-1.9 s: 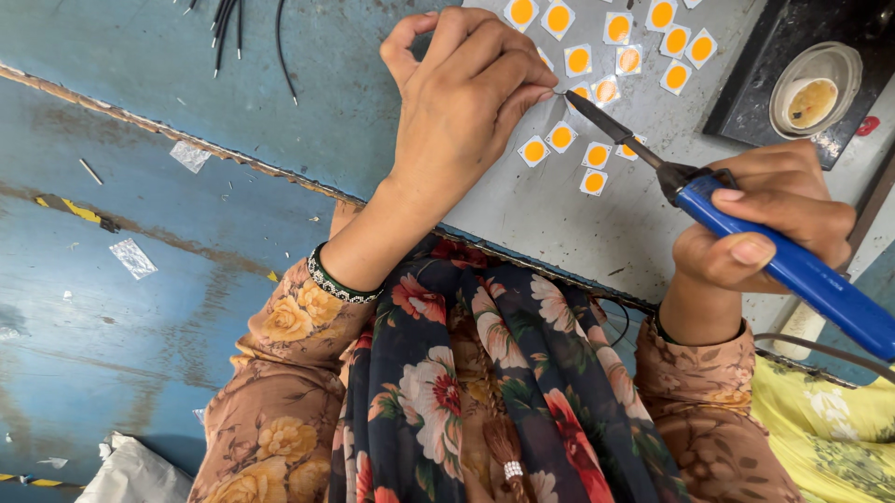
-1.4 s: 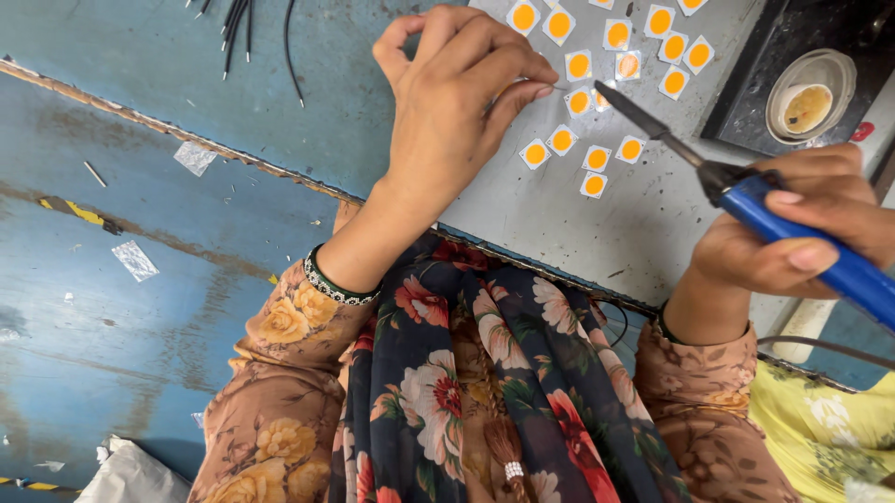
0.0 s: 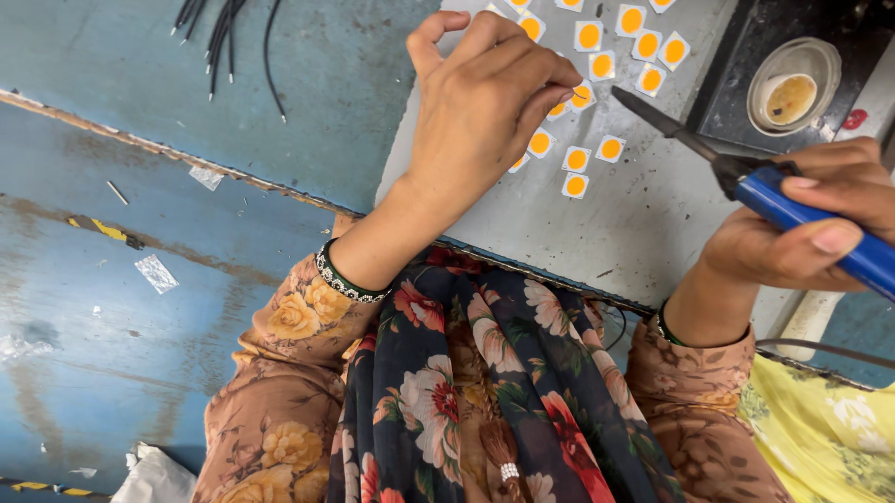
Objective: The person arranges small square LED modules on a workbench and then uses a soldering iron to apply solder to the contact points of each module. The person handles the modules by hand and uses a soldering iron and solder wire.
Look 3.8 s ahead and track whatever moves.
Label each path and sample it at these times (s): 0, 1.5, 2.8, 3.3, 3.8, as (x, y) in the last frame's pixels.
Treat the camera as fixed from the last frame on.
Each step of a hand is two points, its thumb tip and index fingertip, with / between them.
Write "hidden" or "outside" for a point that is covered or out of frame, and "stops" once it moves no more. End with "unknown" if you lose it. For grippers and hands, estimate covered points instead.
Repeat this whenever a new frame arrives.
blue-handled soldering iron: (778, 200) (710, 215) (751, 175) (734, 180) (731, 169)
left hand: (569, 90)/(563, 83) (562, 93)/(570, 88) (591, 48)/(598, 42) (603, 49)/(598, 43) (568, 41)/(561, 40)
right hand: (832, 218)/(809, 191) (731, 237)/(739, 203) (789, 193)/(783, 161) (753, 194)/(761, 161) (772, 187)/(769, 158)

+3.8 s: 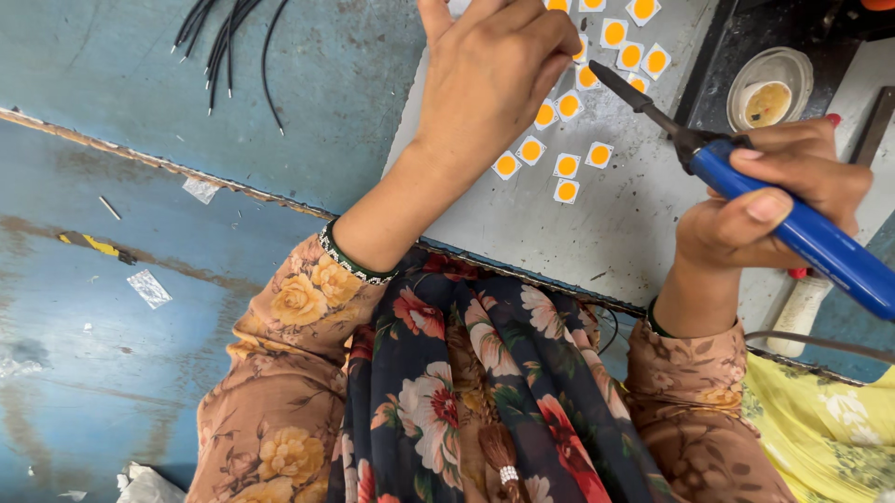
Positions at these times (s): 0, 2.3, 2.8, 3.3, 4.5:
blue-handled soldering iron: (730, 173) (781, 144) (820, 175) (801, 164) (833, 173)
right hand: (771, 190)/(766, 163) (833, 149)/(822, 126) (871, 200)/(844, 174) (849, 178)/(833, 151) (893, 195)/(865, 171)

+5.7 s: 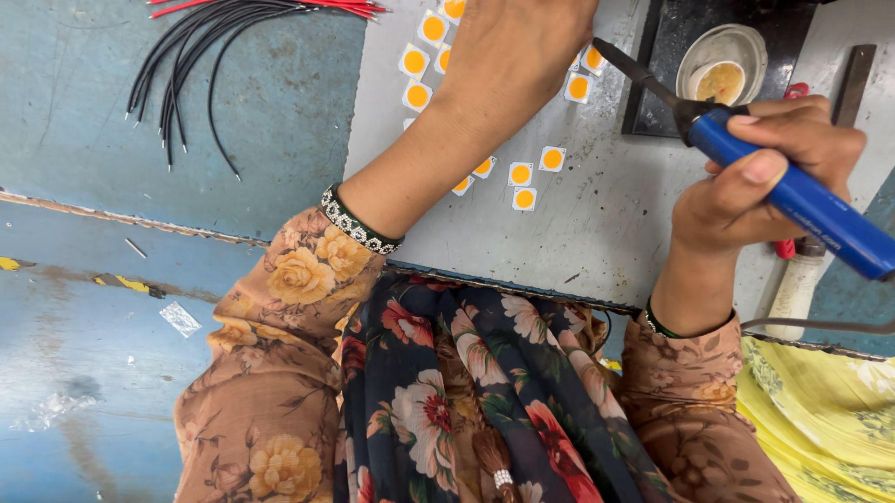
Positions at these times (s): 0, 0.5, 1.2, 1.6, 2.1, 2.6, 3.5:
blue-handled soldering iron: (727, 144) (767, 155) (750, 158) (755, 160) (755, 160) (750, 158) (732, 182)
right hand: (771, 150)/(766, 124) (816, 164)/(801, 142) (799, 165)/(788, 149) (804, 170)/(789, 151) (803, 168)/(791, 149) (794, 167)/(785, 149) (763, 212)/(762, 172)

